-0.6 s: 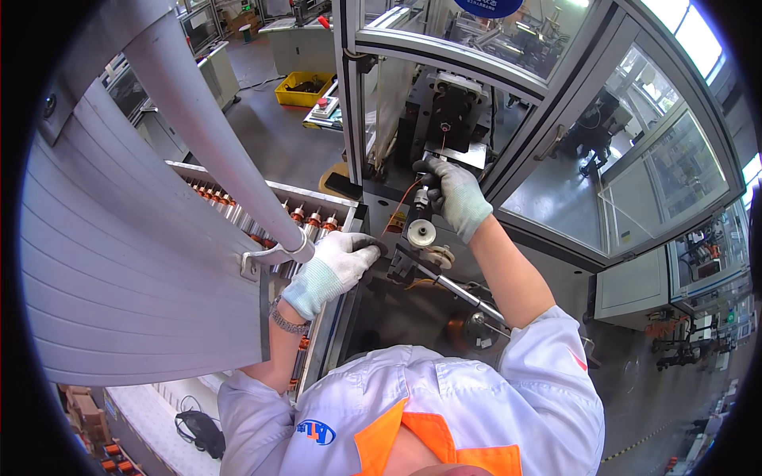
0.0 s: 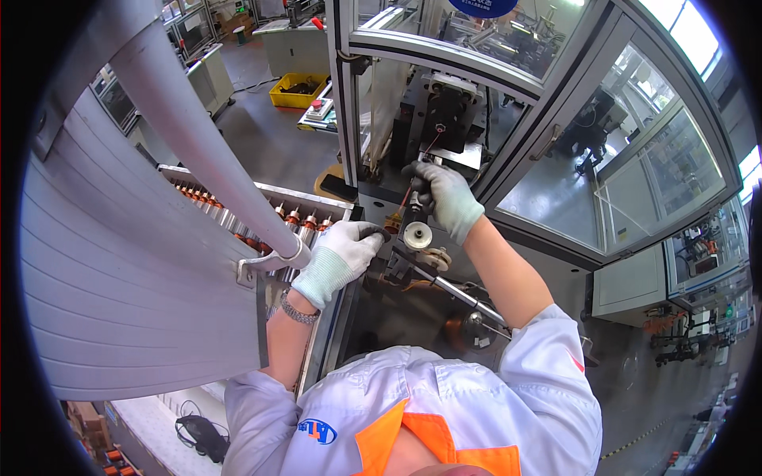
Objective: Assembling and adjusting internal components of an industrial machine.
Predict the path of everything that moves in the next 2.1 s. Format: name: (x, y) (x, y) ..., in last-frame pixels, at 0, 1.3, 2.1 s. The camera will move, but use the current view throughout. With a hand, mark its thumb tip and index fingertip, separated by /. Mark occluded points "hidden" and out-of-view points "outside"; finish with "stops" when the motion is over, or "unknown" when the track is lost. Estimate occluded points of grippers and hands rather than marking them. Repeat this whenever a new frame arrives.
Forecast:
thin copper wire: (406, 195) (412, 181) (413, 179)
left hand: (378, 237)/(380, 237) (402, 214)/(401, 213) (398, 213)/(395, 209)
right hand: (417, 165)/(409, 171) (439, 142)/(430, 147) (440, 131)/(433, 134)

